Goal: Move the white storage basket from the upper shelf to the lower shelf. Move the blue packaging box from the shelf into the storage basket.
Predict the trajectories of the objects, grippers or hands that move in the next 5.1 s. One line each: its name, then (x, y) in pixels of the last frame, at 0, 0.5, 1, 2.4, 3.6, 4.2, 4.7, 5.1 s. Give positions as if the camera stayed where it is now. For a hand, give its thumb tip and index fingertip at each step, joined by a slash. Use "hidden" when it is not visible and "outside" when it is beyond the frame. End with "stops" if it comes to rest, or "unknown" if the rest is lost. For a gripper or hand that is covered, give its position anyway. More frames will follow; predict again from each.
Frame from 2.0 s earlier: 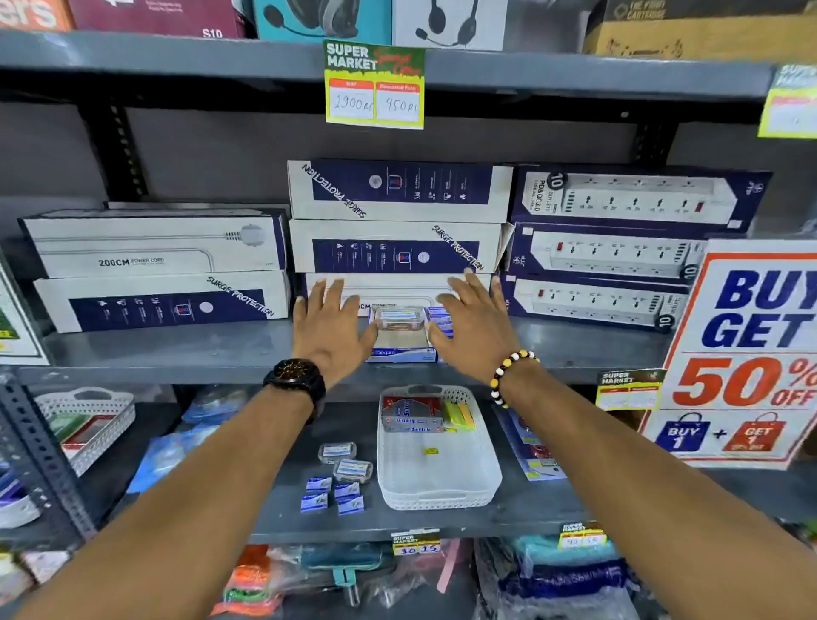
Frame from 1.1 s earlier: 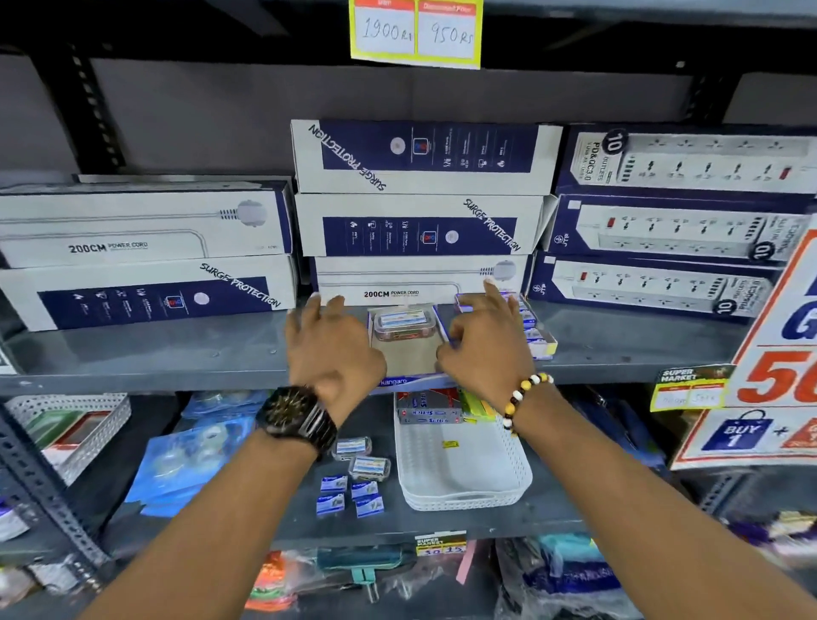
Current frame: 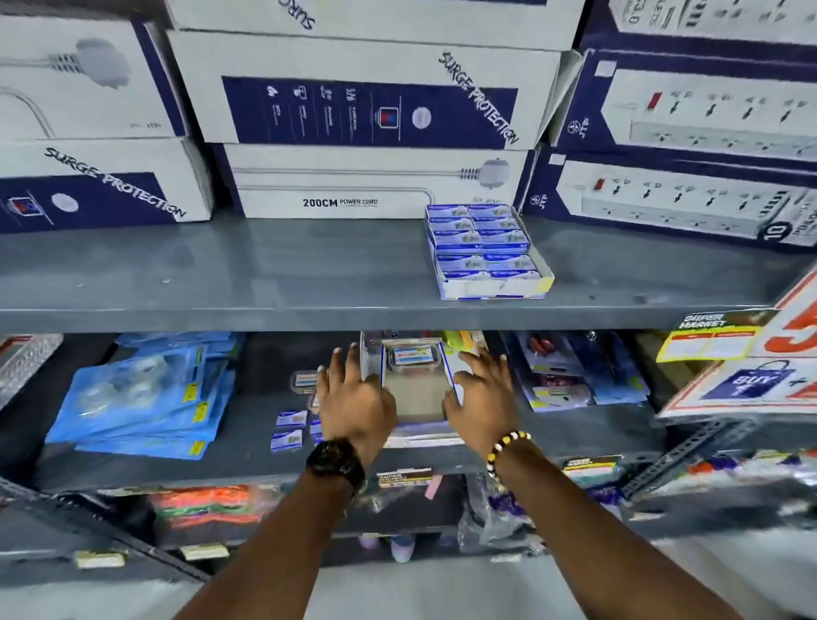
shallow cardboard tray with clear pin case: (416, 384) (402, 391) (399, 393) (397, 387) stops
open carton of blue staple boxes: (485, 251) (485, 251) (485, 251) (471, 251) (489, 411) (464, 380) (450, 390) (450, 393)
left hand: (383, 394)/(373, 387) (379, 387)/(374, 381) (376, 391)/(371, 364) (440, 250)/(435, 253) (450, 448)/(449, 459) (440, 398)/(438, 410) (429, 399)/(430, 404) (428, 392)/(420, 386)
right hand: (455, 397)/(457, 389) (436, 392)/(431, 378) (427, 397)/(430, 380) (542, 257)/(544, 271) (565, 439)/(562, 446) (506, 389)/(505, 391) (484, 398)/(484, 384) (480, 397)/(477, 383)

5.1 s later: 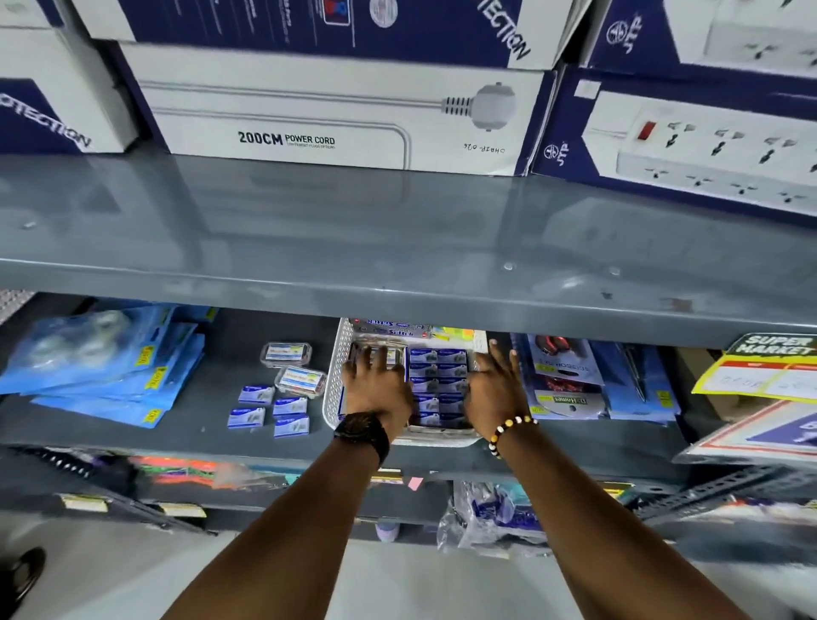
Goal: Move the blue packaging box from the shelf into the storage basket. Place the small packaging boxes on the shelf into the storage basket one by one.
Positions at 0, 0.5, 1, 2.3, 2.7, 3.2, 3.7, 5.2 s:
small blue staple box: (246, 417) (243, 418) (240, 419) (441, 400) hidden hidden hidden hidden
small blue staple box: (291, 426) (291, 426) (291, 426) (291, 426) (291, 426) (286, 425) (307, 403) hidden
left hand: (407, 384)/(400, 376) (279, 434)/(256, 391) (223, 447)/(211, 409) (240, 426)/(232, 395) stops
right hand: (469, 396)/(468, 378) (380, 397)/(385, 365) (235, 440)/(240, 411) (427, 408)/(423, 389) (364, 387)/(364, 365) (294, 435)/(297, 416) (314, 416)/(309, 391) (286, 416)/(288, 393)

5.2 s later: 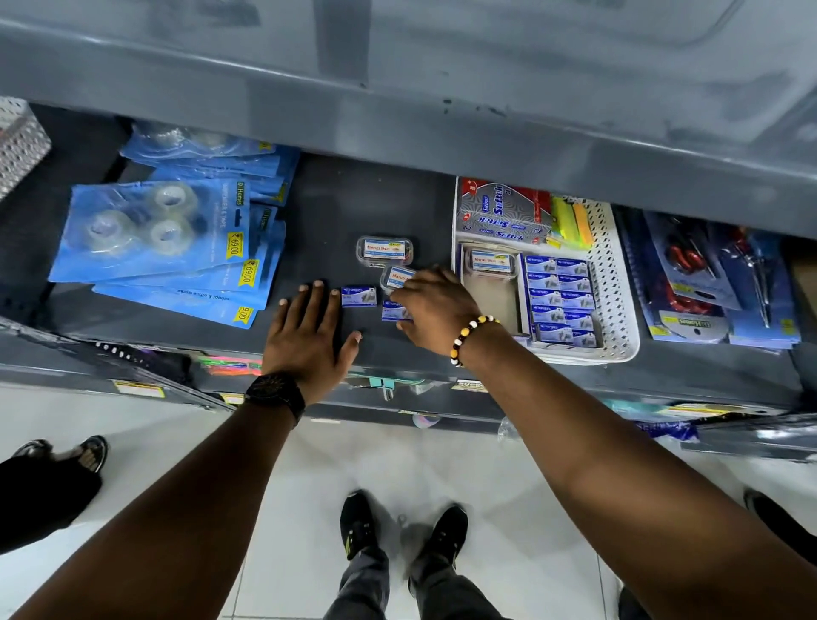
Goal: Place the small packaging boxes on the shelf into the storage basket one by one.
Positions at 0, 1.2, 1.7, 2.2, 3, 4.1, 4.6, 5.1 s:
small blue staple box: (396, 311) (588, 309) hidden hidden hidden hidden hidden hidden
small blue staple box: (359, 297) (359, 297) (359, 297) (358, 295) (576, 293) hidden hidden hidden
left hand: (353, 333)/(329, 297) (349, 334)/(329, 297) (352, 330)/(329, 294) (353, 333)/(330, 295) (391, 326)/(365, 290) (388, 326)/(368, 284) (386, 323)/(363, 280) (386, 322)/(363, 278)
right hand: (402, 324)/(398, 298) (600, 319)/(589, 300) (529, 299)/(519, 266) (376, 310)/(370, 282) (564, 301)/(562, 273) (530, 310)/(523, 279) (424, 275)/(432, 241) (409, 289)/(411, 251)

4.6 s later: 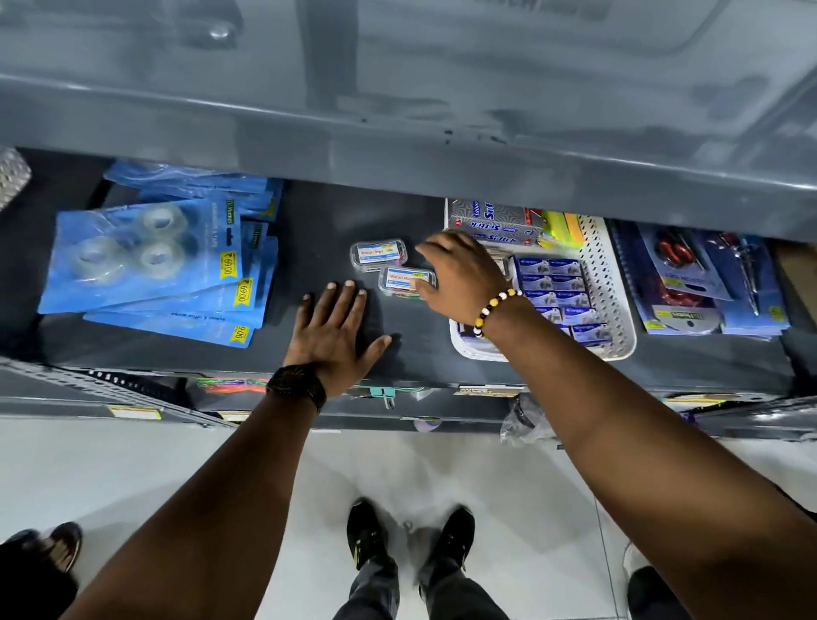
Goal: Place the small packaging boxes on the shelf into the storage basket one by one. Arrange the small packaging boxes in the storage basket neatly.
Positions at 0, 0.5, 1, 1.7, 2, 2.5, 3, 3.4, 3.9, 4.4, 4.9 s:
clear plastic pin case: (407, 281) (400, 279) (497, 269) (485, 284) stops
clear plastic pin case: (378, 254) (378, 254) (378, 254) (378, 254) (376, 253) (371, 257) (479, 252) (496, 314) stops
left hand: (385, 334)/(358, 291) (384, 333)/(359, 290) (384, 333)/(359, 290) (384, 332)/(359, 291) (385, 333)/(358, 291) (385, 333)/(357, 290) (386, 334)/(358, 290) (384, 334)/(359, 288) (384, 335)/(359, 291) (465, 303)/(463, 283) (489, 322)/(482, 311)
right hand: (420, 284)/(426, 250) (405, 299)/(406, 260) (499, 293)/(504, 256) (476, 291)/(476, 256) (402, 267)/(392, 236) (393, 274)/(375, 245) (489, 278)/(482, 230) (504, 335)/(490, 293) (515, 334)/(512, 283) (589, 334)/(585, 293) (515, 324)/(512, 315)

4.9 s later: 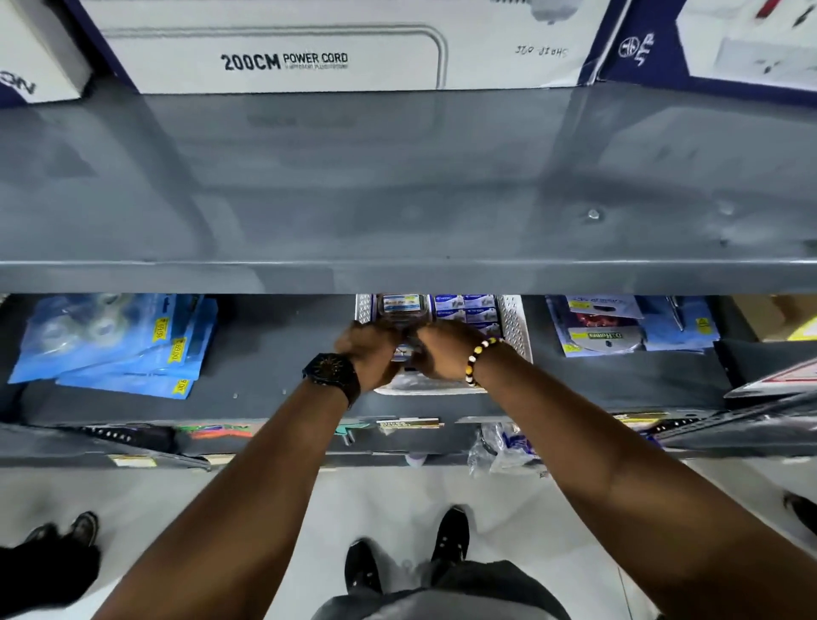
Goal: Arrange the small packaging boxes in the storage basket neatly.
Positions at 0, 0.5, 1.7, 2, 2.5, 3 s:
open carton of blue staple boxes: (468, 317) (461, 334) stops
left hand: (397, 359)/(396, 348) (409, 350)/(414, 349) (450, 357)/(447, 345) (450, 361)/(453, 358) (415, 365)/(422, 329) (407, 362)/(414, 342)
right hand: (415, 359)/(419, 351) (464, 330)/(452, 307) (502, 372)/(484, 365) (487, 370)/(481, 364) (470, 378)/(458, 336) (464, 378)/(458, 335)

